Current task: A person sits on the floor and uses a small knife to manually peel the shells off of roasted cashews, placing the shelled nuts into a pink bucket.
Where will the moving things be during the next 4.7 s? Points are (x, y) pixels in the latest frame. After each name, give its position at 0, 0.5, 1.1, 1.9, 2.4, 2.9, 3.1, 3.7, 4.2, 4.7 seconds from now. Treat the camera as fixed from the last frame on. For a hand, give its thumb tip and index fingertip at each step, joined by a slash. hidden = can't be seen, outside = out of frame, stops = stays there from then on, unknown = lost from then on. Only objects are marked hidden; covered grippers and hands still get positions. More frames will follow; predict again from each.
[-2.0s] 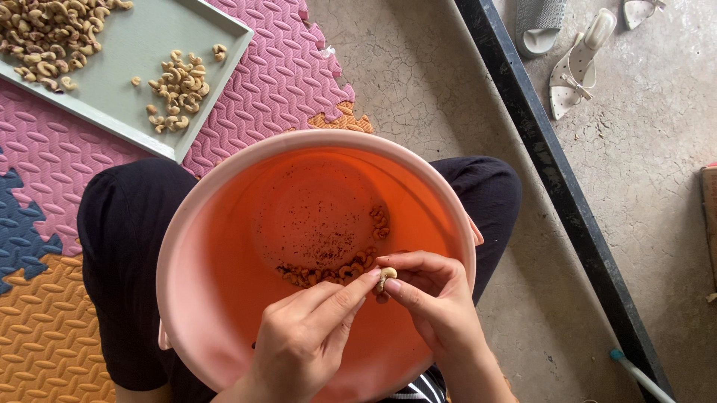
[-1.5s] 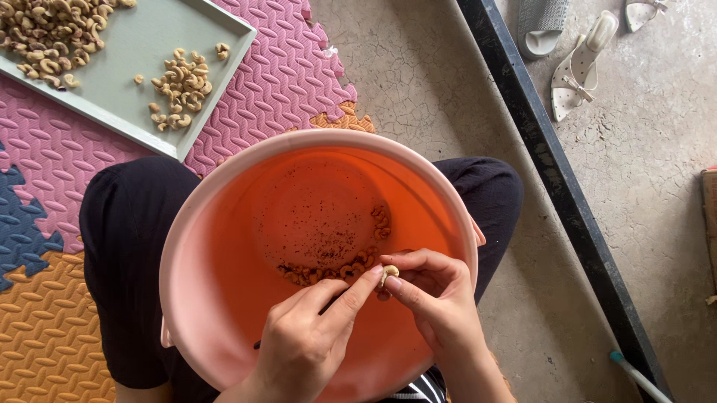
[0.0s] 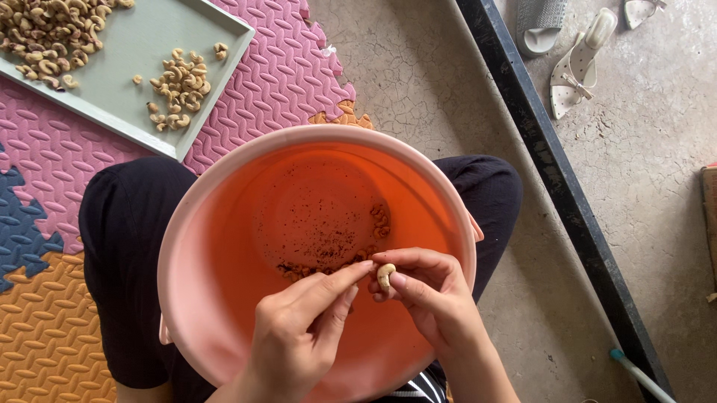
left hand: (352, 290)/(367, 264) (356, 291)/(365, 260) (349, 295)/(371, 269) (340, 291)/(366, 266) (353, 295)/(367, 268) (349, 297)/(361, 269) (341, 289)/(343, 262) (343, 297)/(343, 284) (357, 310)/(376, 278) (357, 311)/(374, 280)
right hand: (393, 280)/(377, 259) (385, 287)/(374, 257) (390, 287)/(374, 261) (387, 290)/(373, 268) (382, 291)/(373, 258) (381, 289)/(369, 257) (388, 280)/(371, 252) (388, 282)/(380, 262) (389, 288)/(391, 262) (393, 296)/(382, 263)

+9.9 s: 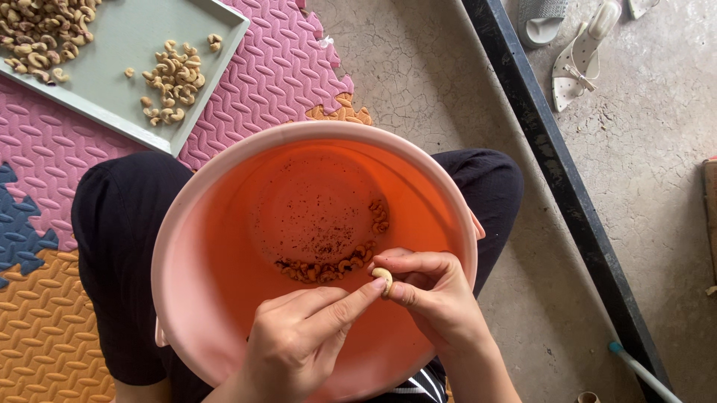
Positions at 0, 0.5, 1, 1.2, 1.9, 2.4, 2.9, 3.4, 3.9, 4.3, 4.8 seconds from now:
left hand: (352, 306)/(375, 283) (343, 301)/(373, 278) (361, 309)/(373, 280) (356, 308)/(374, 281) (354, 303)/(373, 280) (354, 302)/(367, 280) (355, 304)/(346, 293) (353, 299)/(360, 277) (345, 296)/(369, 271) (344, 296)/(373, 273) (349, 295)/(361, 270)

